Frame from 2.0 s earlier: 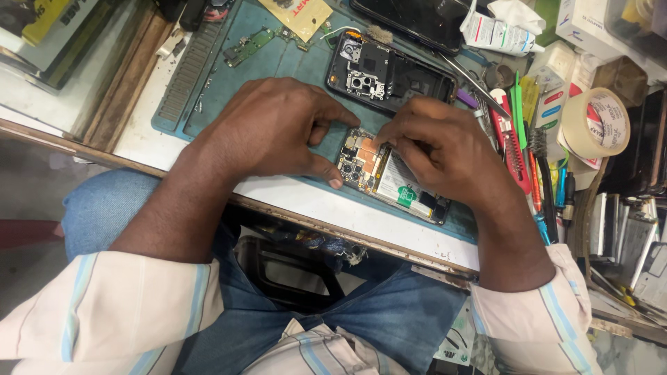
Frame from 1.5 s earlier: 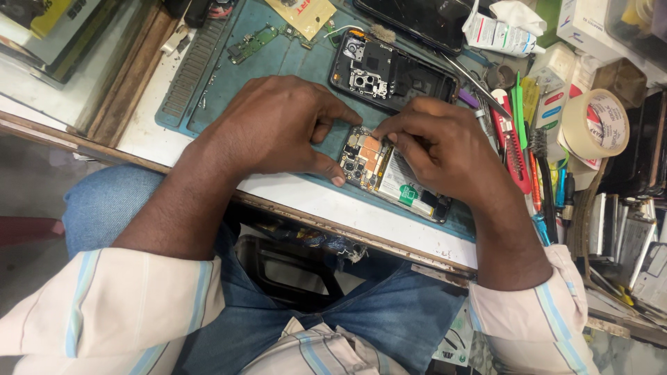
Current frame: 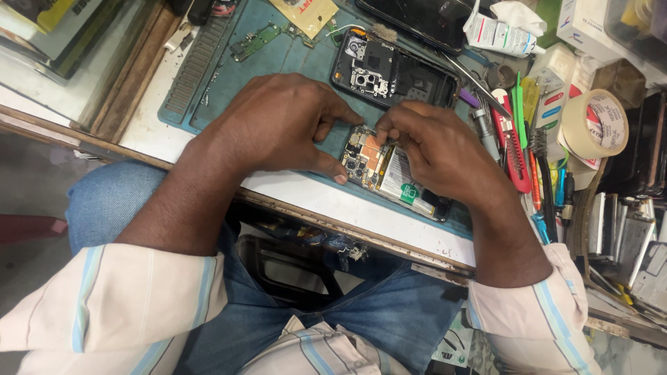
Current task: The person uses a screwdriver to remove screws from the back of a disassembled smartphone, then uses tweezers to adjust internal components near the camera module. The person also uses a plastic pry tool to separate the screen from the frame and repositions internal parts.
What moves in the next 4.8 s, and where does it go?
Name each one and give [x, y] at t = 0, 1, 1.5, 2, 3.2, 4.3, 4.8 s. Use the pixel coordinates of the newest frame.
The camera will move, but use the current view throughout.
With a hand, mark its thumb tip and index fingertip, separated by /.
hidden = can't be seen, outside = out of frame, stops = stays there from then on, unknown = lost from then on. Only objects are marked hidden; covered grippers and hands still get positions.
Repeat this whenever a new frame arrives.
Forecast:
left hand: [330, 184]/[347, 120] [330, 185]/[346, 120] [331, 184]/[346, 121] [329, 184]/[345, 121] [331, 186]/[346, 122] [342, 183]/[352, 119] [376, 174]/[377, 143]
right hand: [402, 135]/[384, 132] [397, 141]/[382, 132] [399, 139]/[379, 133] [399, 146]/[377, 138] [398, 144]/[383, 139] [475, 111]/[467, 97] [477, 176]/[478, 160]

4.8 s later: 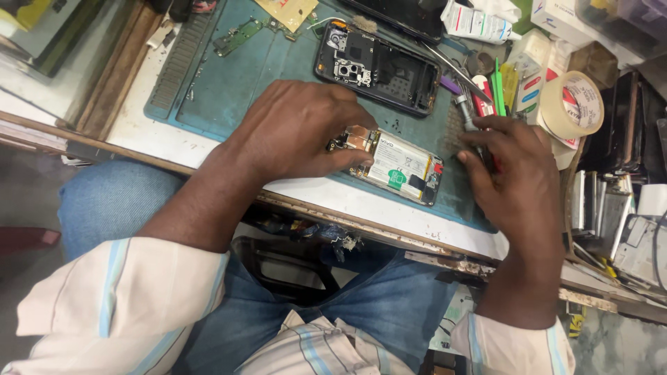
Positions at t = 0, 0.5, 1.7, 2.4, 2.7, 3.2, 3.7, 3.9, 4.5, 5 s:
small black phone component: [435, 179] [435, 179] [435, 179] [431, 181] [455, 166] stops
left hand: [366, 159]/[365, 128] [353, 191]/[362, 116] stops
right hand: [463, 157]/[464, 141] [385, 197]/[391, 184] [443, 177]/[446, 163] [434, 195]/[437, 186] [438, 200]/[440, 187] [418, 213]/[434, 173] [421, 194]/[430, 180] [424, 199]/[431, 177] [440, 186]/[444, 183] [445, 202]/[451, 194]

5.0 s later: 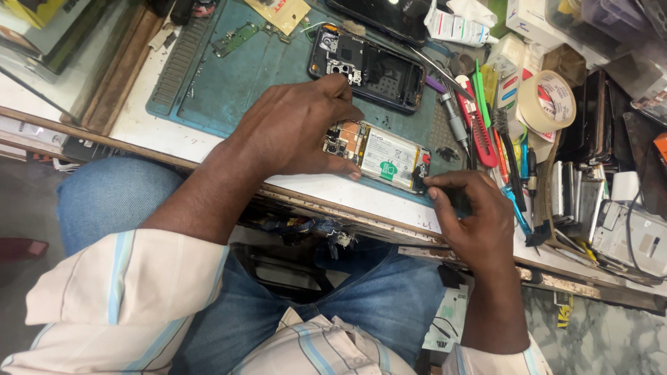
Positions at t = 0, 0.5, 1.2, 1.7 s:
right hand: [435, 189]/[441, 181] [424, 181]/[438, 163] [415, 181]/[420, 164] [396, 181]/[403, 163]

